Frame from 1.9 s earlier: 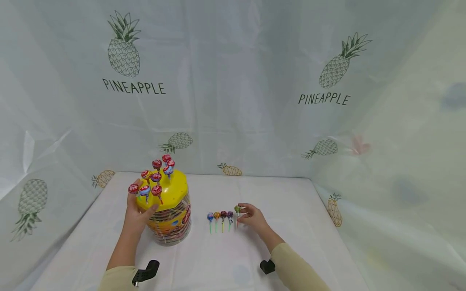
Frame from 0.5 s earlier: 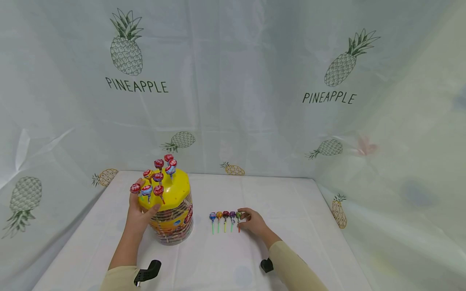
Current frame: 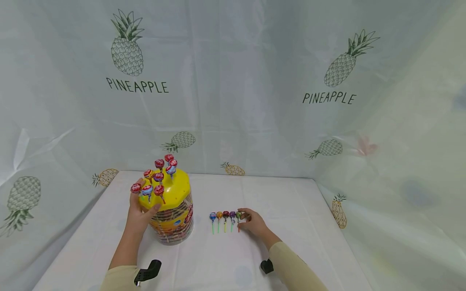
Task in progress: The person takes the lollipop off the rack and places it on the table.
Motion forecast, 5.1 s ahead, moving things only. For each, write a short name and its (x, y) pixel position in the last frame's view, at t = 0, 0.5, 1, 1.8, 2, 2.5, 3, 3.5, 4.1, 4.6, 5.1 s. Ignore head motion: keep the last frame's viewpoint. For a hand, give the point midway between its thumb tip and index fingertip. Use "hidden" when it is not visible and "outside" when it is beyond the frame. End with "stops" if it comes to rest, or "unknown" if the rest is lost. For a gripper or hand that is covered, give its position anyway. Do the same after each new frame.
right hand: (238, 220) (238, 221) (240, 221) (239, 218) (238, 219) (238, 220) (239, 221) (239, 221) (240, 216) (224, 190) (192, 183)

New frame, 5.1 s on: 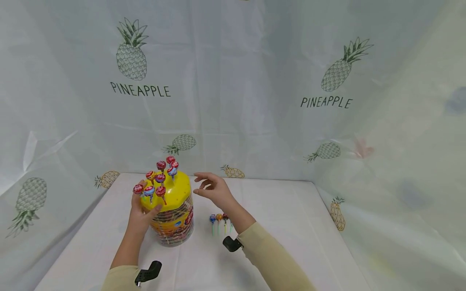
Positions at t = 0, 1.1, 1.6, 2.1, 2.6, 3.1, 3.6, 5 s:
blue lollipop with yellow stick: (173, 171) (173, 171) (197, 174) (216, 187) (233, 201) (243, 212) (247, 217) (246, 217)
right hand: (193, 183) (170, 181) (195, 182) (216, 193) (232, 207) (243, 218) (247, 222) (244, 224)

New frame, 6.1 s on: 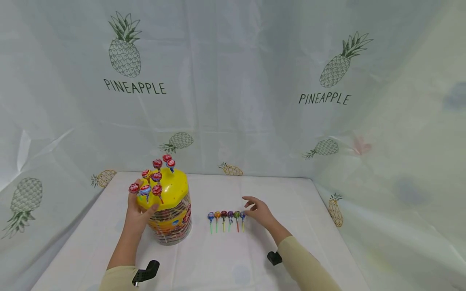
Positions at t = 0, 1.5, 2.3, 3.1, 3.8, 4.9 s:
red lollipop with red stick: (157, 190) (157, 190) (157, 190) (172, 180) (218, 188) (250, 210)
right hand: (244, 207) (171, 183) (156, 192) (171, 182) (217, 191) (250, 214)

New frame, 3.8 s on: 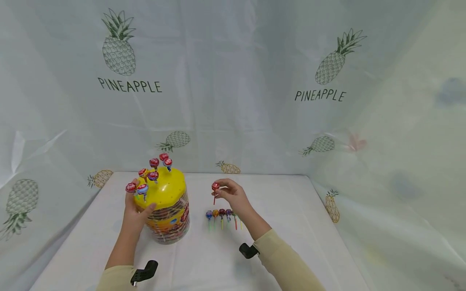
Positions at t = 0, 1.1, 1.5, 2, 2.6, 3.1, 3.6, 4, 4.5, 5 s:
red lollipop with red stick: (216, 186) (247, 208) stops
right hand: (214, 189) (247, 211) (249, 215) (248, 215) (247, 215) (249, 215) (243, 195) (218, 186) (184, 180) (157, 181)

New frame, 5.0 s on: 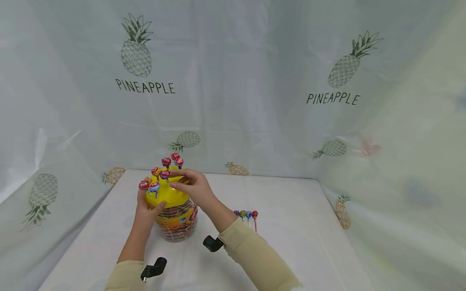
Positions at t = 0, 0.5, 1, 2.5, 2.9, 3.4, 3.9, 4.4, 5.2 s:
purple lollipop with yellow stick: (165, 175) (165, 174) (187, 172) (217, 225) (218, 230) (218, 232) stops
right hand: (168, 179) (162, 175) (186, 173) (217, 228) (217, 235) (216, 238) (216, 238) (217, 238) (221, 229)

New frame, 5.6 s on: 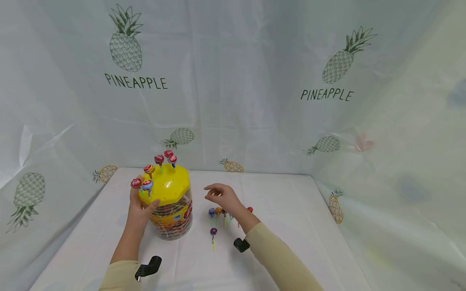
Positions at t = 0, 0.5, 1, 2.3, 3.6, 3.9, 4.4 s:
blue lollipop with red-topped wrapper: (173, 159) (173, 159) (173, 160) (207, 190) (221, 229) stops
right hand: (204, 195) (182, 173) (168, 168) (206, 195) (219, 235) stops

